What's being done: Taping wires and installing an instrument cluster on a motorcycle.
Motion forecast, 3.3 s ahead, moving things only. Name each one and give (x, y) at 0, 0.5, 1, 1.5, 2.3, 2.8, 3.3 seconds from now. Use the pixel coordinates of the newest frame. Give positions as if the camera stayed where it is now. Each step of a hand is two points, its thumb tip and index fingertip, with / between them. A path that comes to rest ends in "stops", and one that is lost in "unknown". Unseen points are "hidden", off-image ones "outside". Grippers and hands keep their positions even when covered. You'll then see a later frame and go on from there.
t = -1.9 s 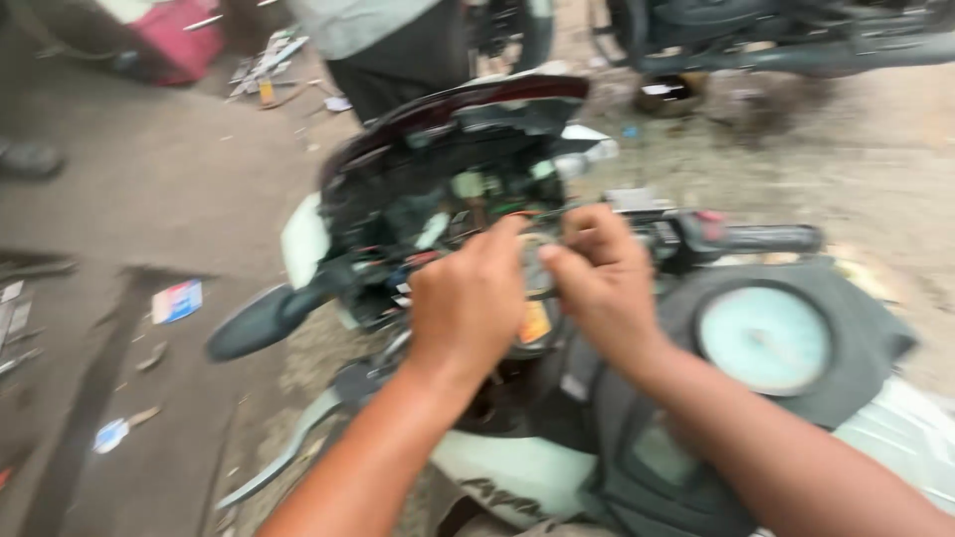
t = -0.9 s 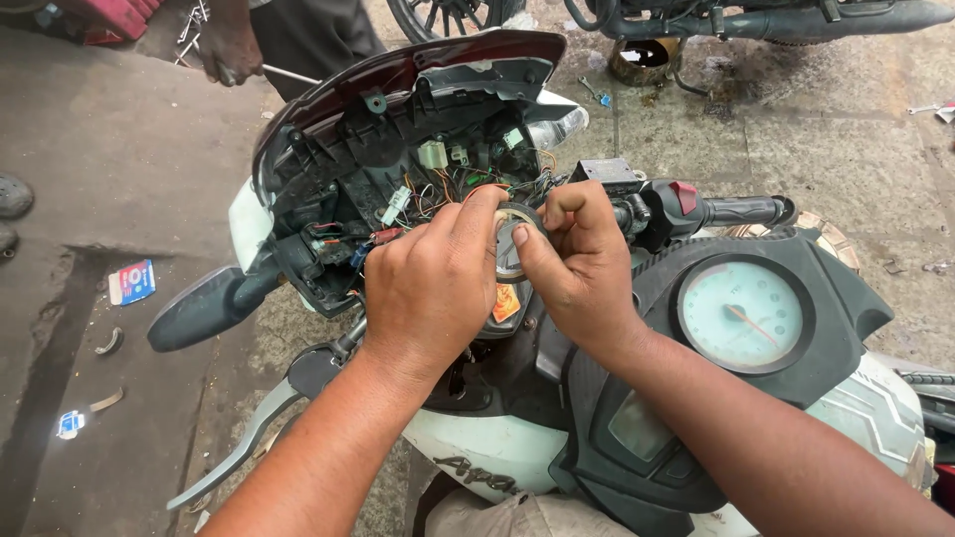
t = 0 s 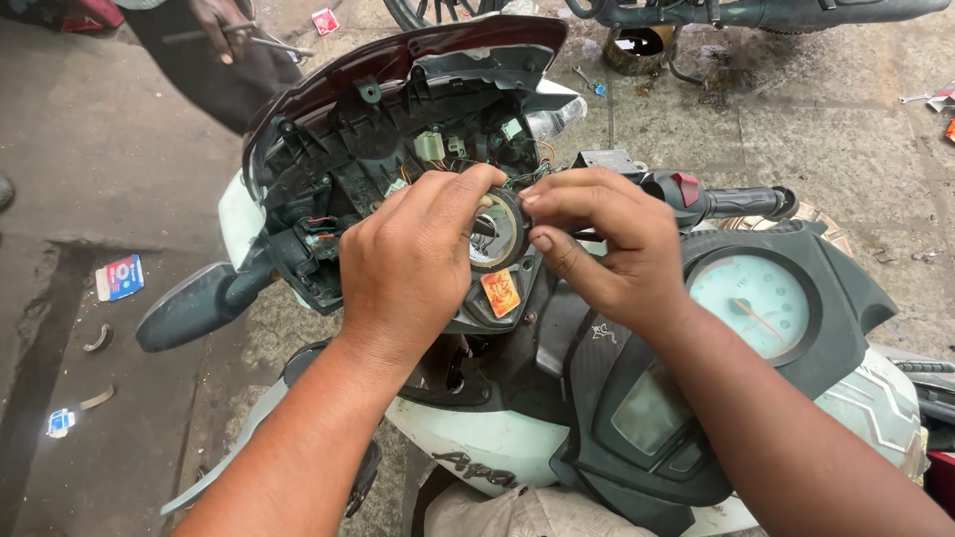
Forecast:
black electrical tape roll: (492, 230) (505, 244) (494, 237) (501, 245) (516, 244) (519, 203) (534, 211)
left hand: (473, 206)/(493, 172) (476, 219)/(506, 185) (464, 218)/(489, 180) (471, 223)/(494, 188) (491, 238)/(501, 192) (518, 210)/(499, 184) (562, 260)/(516, 176)
right hand: (538, 233)/(536, 195) (552, 239)/(555, 225) (565, 249)/(572, 229) (536, 245)/(555, 227) (556, 244)/(578, 215) (580, 195)/(580, 163) (587, 214)/(622, 181)

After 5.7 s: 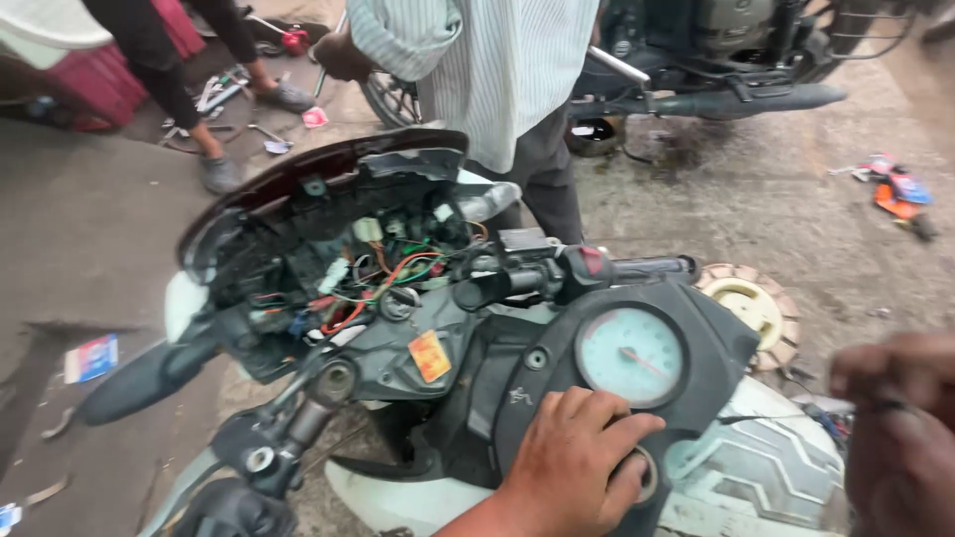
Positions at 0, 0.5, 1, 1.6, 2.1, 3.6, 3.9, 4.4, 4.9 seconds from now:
black electrical tape roll: (639, 476) (628, 456) stops
strip of black tape: (776, 416) (617, 294) (605, 257) (459, 193) (467, 209) (403, 236) (408, 240) (398, 243) (395, 241)
bundle of coloured wires: (395, 273) (395, 273) (421, 251) (409, 246) (419, 246) (393, 259) (395, 259) (395, 269) (385, 264)
left hand: (632, 472)/(653, 431) (406, 194)/(407, 188) (398, 246)/(399, 244) (395, 246)/(402, 237) (408, 258)/(388, 245) (392, 258)/(400, 235) (393, 256)/(400, 241) (393, 257)/(398, 244) (389, 236)/(390, 242)
right hand: (931, 404)/outside (677, 291)/(696, 246) (640, 262)/(645, 211) (473, 206)/(470, 172) (477, 208)/(479, 177) (415, 243)/(406, 218) (417, 242)/(410, 222) (409, 248)/(408, 230) (422, 253)/(403, 227)

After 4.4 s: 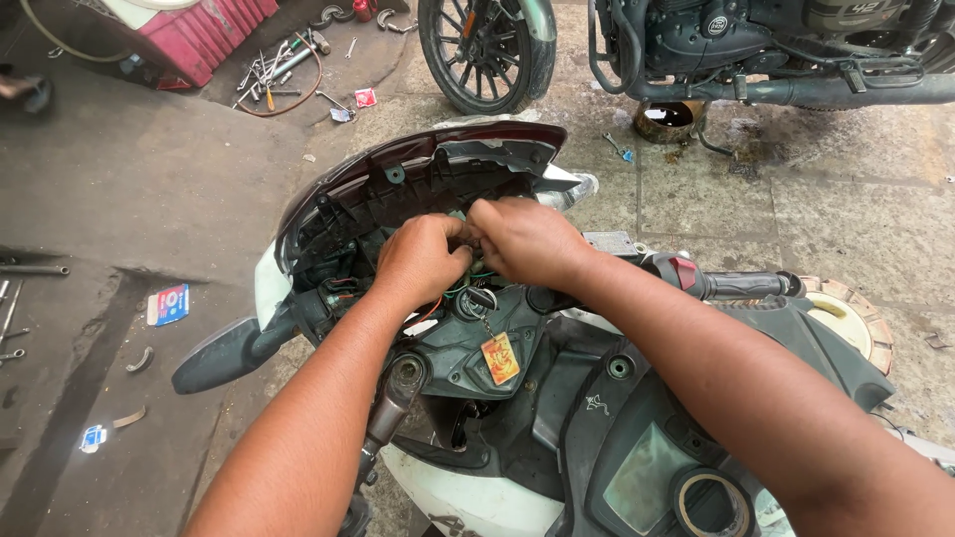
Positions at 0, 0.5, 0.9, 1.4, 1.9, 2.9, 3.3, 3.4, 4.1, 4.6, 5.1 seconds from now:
strip of black tape: (472, 239) (468, 236) (464, 234) (471, 224) (460, 222) (461, 238) (454, 228) (458, 229) (461, 233) (449, 234) (448, 239)
bundle of coloured wires: (475, 272) (466, 263) (461, 268) (466, 263) (463, 264) (465, 269) (458, 266) (460, 265) (461, 266) (458, 264) (447, 268)
left hand: (465, 253)/(470, 239) (462, 230)/(460, 234) (460, 229)/(460, 228) (471, 230)/(461, 241) (457, 230)/(452, 215) (462, 265)/(465, 233) (457, 231)/(453, 233) (454, 233)/(448, 228) (456, 234)/(455, 228) stops
right hand: (483, 245)/(485, 226) (496, 251)/(480, 223) (479, 246)/(471, 228) (474, 233)/(486, 223) (476, 244)/(474, 230) (471, 246)/(472, 232) (466, 243)/(478, 226) (470, 246)/(476, 228) (476, 245)/(478, 236) (468, 249)/(452, 230) (459, 251)/(458, 240)

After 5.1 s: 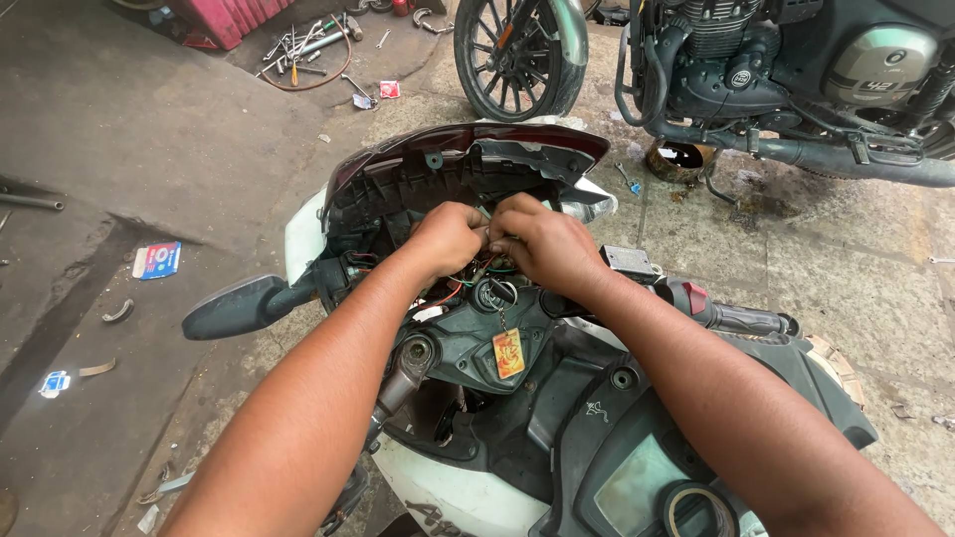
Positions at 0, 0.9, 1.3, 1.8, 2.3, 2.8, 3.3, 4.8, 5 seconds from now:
strip of black tape: (486, 236) (504, 233) (511, 238) (512, 244) (515, 242) hidden hidden hidden hidden
bundle of coloured wires: (483, 263) (499, 261) (505, 264) (518, 266) (515, 266) (514, 261) (499, 259) stops
left hand: (492, 235)/(491, 232) (498, 234)/(492, 240) (508, 242)/(501, 237) (514, 259)/(503, 256) (511, 255)/(501, 247) (500, 245)/(492, 237) (466, 237)/(432, 239) (457, 256)/(460, 216) (450, 259)/(468, 209)
right hand: (498, 248)/(500, 237) (514, 240)/(514, 231) (516, 238)/(520, 227) (517, 234)/(522, 223) (522, 233)/(519, 228) (538, 253)/(535, 239) (547, 248)/(546, 237) (543, 233)/(541, 218) (550, 247)/(546, 234)

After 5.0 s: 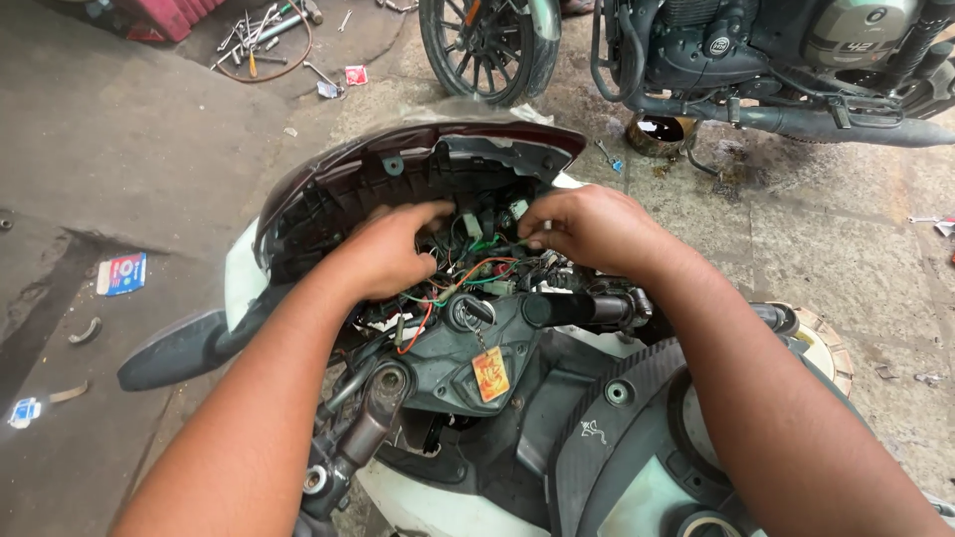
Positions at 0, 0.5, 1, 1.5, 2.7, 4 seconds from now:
black electrical tape roll: (707, 527) (707, 527) (707, 527) (707, 527) (707, 527) outside
bundle of coloured wires: (472, 264) (466, 274) (492, 270) (491, 271) (464, 294) (464, 294)
left hand: (424, 265)/(440, 208) (453, 262)/(476, 194) (492, 244)/(485, 216) (477, 249)/(475, 244) outside (603, 515)/(622, 439)
right hand: (531, 247)/(526, 233) (516, 270)/(505, 259) (511, 251)/(507, 244) (509, 254)/(505, 244) outside outside

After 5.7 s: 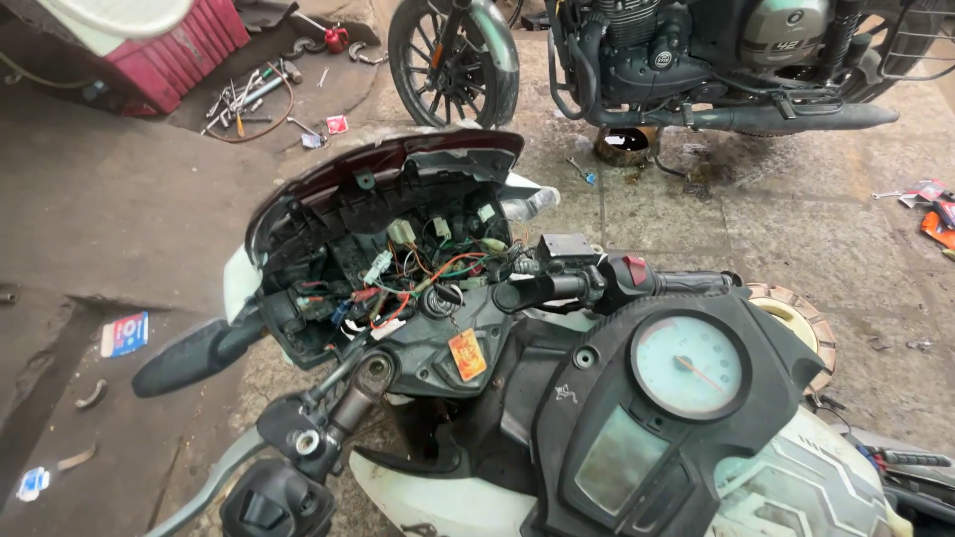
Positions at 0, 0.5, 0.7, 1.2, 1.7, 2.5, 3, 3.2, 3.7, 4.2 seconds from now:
strip of black tape: hidden hidden hidden (743, 415) (495, 235) (473, 222) (466, 211) (467, 217) (466, 225) (468, 231)
bundle of coloured wires: (433, 268) (433, 268) (433, 268) (433, 268) (433, 268) (480, 246) (474, 252) (473, 253) (469, 255) (466, 257)

